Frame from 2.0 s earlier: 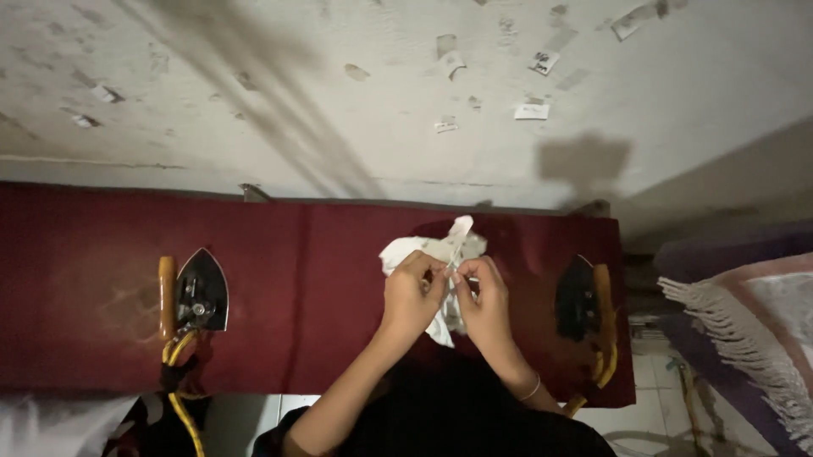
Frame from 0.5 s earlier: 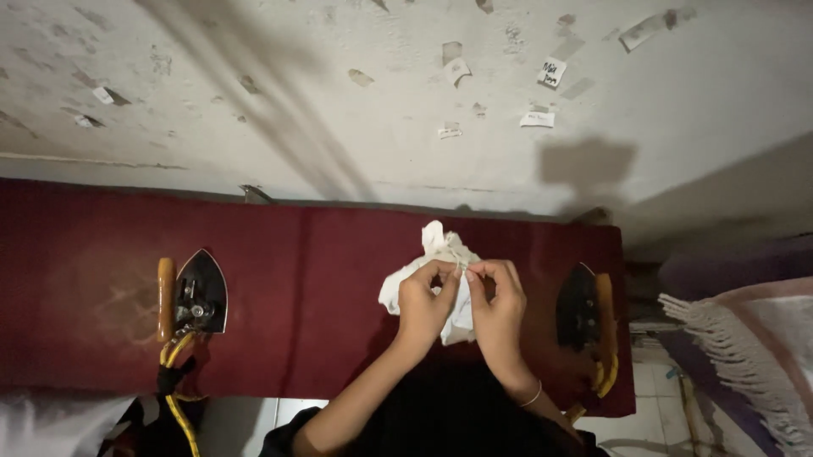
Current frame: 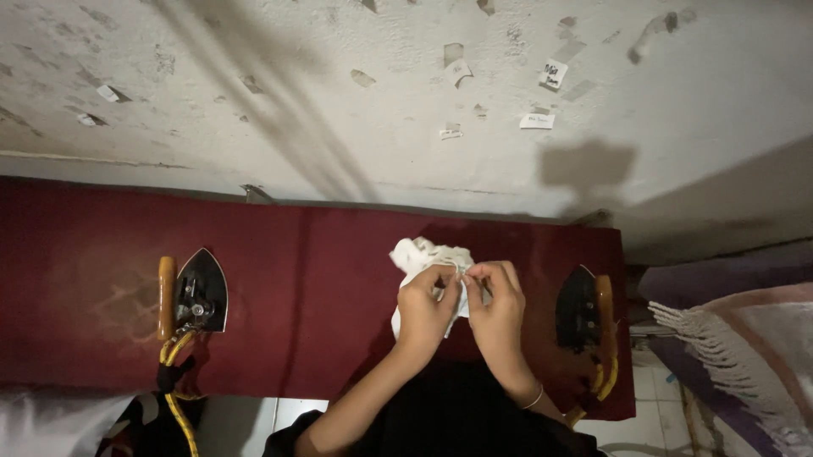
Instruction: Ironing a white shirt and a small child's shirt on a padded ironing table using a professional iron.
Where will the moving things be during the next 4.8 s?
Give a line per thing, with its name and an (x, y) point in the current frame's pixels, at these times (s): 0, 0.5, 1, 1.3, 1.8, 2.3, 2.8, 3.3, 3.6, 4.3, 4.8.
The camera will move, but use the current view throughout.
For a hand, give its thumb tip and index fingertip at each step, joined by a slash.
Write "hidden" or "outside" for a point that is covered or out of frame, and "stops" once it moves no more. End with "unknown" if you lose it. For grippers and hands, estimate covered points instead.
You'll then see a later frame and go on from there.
small white shirt with palm print: (429, 273) (425, 274) (424, 281) (428, 292) (426, 281) (424, 281) (432, 279) (427, 287) (424, 291) (427, 296) (424, 300)
left hand: (459, 279)/(459, 277) (447, 278)/(444, 270) (439, 282)/(438, 279) (437, 283)/(439, 278) (440, 280)/(439, 279) (438, 277)/(439, 274) (433, 261)/(433, 268) (438, 294)/(439, 287) (436, 302)/(435, 299) (426, 304)/(430, 305) (434, 307)/(425, 289)
right hand: (464, 279)/(470, 276) (455, 281)/(456, 278) (445, 281)/(450, 278) (445, 279)/(449, 279) (447, 281)/(445, 276) (447, 277)/(448, 274) (438, 299)/(453, 289) (445, 304)/(447, 290) (457, 302)/(452, 293) (459, 315)/(453, 304) (452, 312)/(459, 310)

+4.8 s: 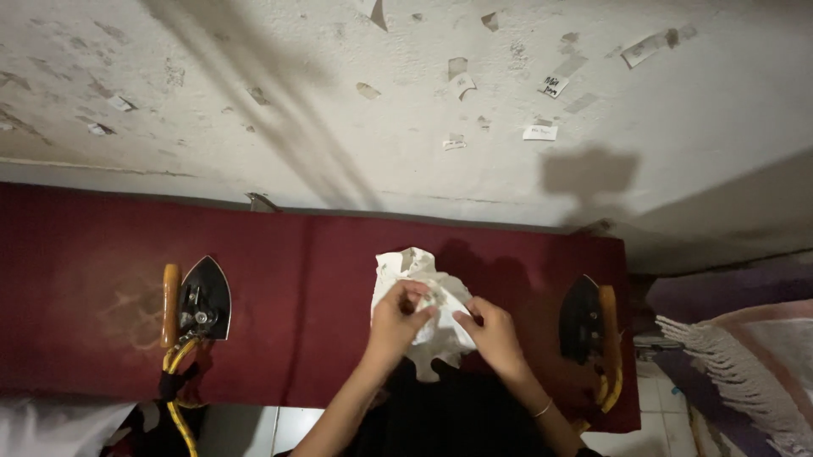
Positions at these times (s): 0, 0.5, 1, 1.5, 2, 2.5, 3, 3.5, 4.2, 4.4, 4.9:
small white shirt with palm print: (426, 305) (422, 296) (420, 294) (422, 290) (421, 290) (424, 290) (426, 290) (429, 286) (433, 291) (429, 294) (437, 305)
left hand: (435, 312)/(426, 294) (441, 320)/(438, 309) (439, 314)/(438, 310) (432, 312)/(440, 304) (437, 321)/(441, 314) (435, 323)/(430, 318) (442, 312)/(440, 307) (443, 318)/(445, 305) (444, 302)/(443, 300) (444, 291)/(441, 290) (447, 311)/(439, 283)
right hand: (453, 317)/(461, 314) (455, 316)/(451, 308) (455, 313)/(441, 310) (455, 317)/(446, 308) (451, 318)/(444, 319) (445, 319)/(440, 316) (450, 309)/(452, 310) (454, 307)/(453, 307) (452, 306)/(458, 306) (453, 302)/(457, 300) (479, 301)/(475, 284)

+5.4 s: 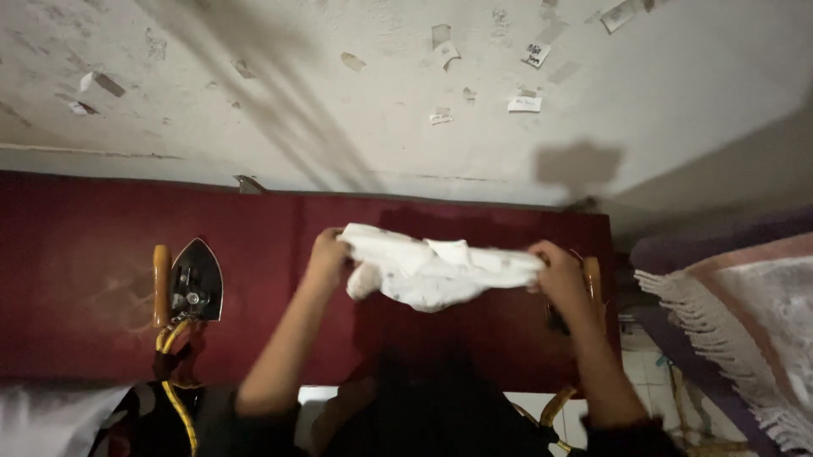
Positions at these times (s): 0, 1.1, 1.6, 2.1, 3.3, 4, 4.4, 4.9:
small white shirt with palm print: (436, 269) (428, 273) (425, 287) (425, 276) (430, 285) (429, 276) (428, 261) (424, 275)
right hand: (534, 267)/(534, 249) (479, 336)/(477, 325) (508, 257)/(510, 266) (504, 241)/(509, 248) (439, 249)/(455, 236) (468, 266)/(469, 272) (464, 271)/(468, 241) (476, 272)/(483, 273)

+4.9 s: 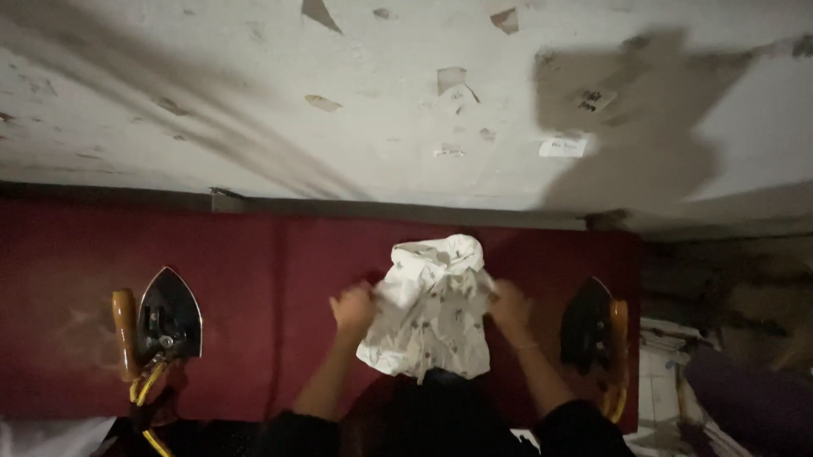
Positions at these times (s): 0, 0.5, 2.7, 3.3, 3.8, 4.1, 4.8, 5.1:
small white shirt with palm print: (429, 308) (439, 307) (437, 356) (444, 271) (448, 278) (445, 278) (442, 277) (438, 280)
left hand: (373, 294)/(364, 294) (340, 295)/(328, 306) (369, 331)/(368, 342) (374, 291)/(357, 282) (431, 358)/(433, 349) (439, 350)/(437, 344) (447, 364)/(437, 362) (410, 356)/(403, 363)
right hand: (489, 291)/(496, 291) (523, 353)/(493, 336) (507, 354)/(503, 352) (533, 309)/(527, 301) (467, 365)/(459, 351) (465, 365)/(459, 355) (605, 346)/(640, 328) (617, 344)/(637, 336)

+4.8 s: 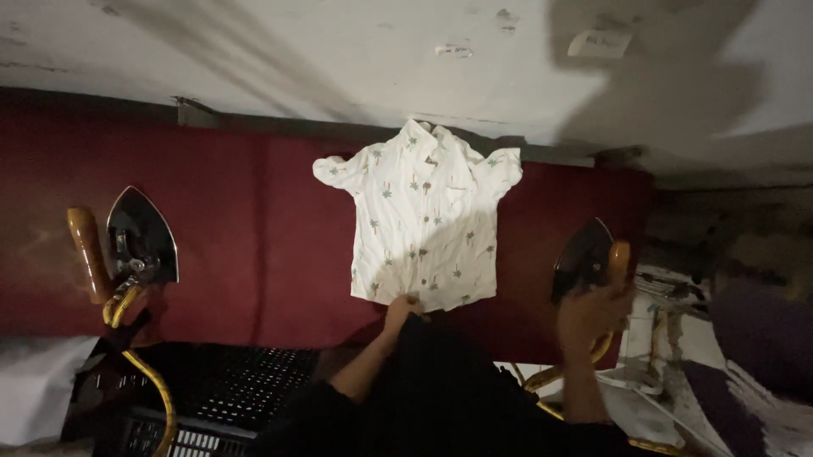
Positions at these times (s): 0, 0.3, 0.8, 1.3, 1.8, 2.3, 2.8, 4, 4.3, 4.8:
black iron with wooden handle: (589, 264) (581, 272) (460, 257) (457, 255) (457, 273) (429, 246) (366, 268) (410, 259) (398, 280) (392, 297)
left hand: (424, 305)/(414, 304) (388, 297)/(381, 304) (363, 285)/(336, 279) (353, 284)/(340, 289) (358, 287)/(348, 288) (293, 308)/(294, 309) (263, 308)/(270, 305) (227, 333)/(236, 321) (238, 327)/(247, 315) (284, 302)/(282, 298)
right hand: (580, 288)/(617, 271) (590, 288)/(610, 282) (477, 276)/(482, 260) (474, 268)/(476, 258) (471, 290)/(476, 279) (448, 262)/(451, 246) (386, 286)/(383, 269) (425, 277)/(424, 266) (417, 295)/(412, 283) (413, 313)/(403, 306)

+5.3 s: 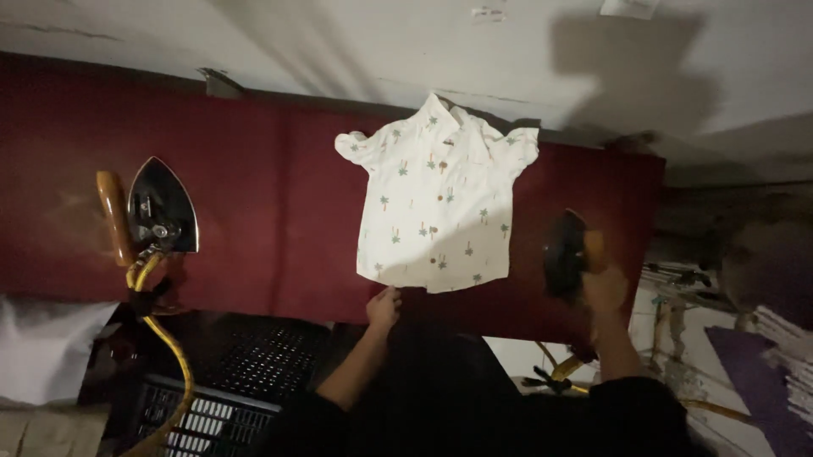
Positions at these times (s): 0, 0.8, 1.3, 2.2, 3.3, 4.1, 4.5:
black iron with wooden handle: (572, 256) (574, 251) (572, 253) (572, 256) (454, 237) (511, 257) (582, 254)
left hand: (391, 284)/(391, 288) (406, 275)/(397, 281) (393, 283)/(390, 292) (415, 291)/(414, 284) (366, 266)/(352, 268) (307, 265)/(299, 267) (362, 273)/(339, 271)
right hand: (580, 272)/(598, 262) (583, 268)/(611, 253) (581, 254)/(610, 244) (586, 259)/(607, 247) (463, 254)/(460, 230) (521, 261)/(526, 253) (597, 244)/(629, 240)

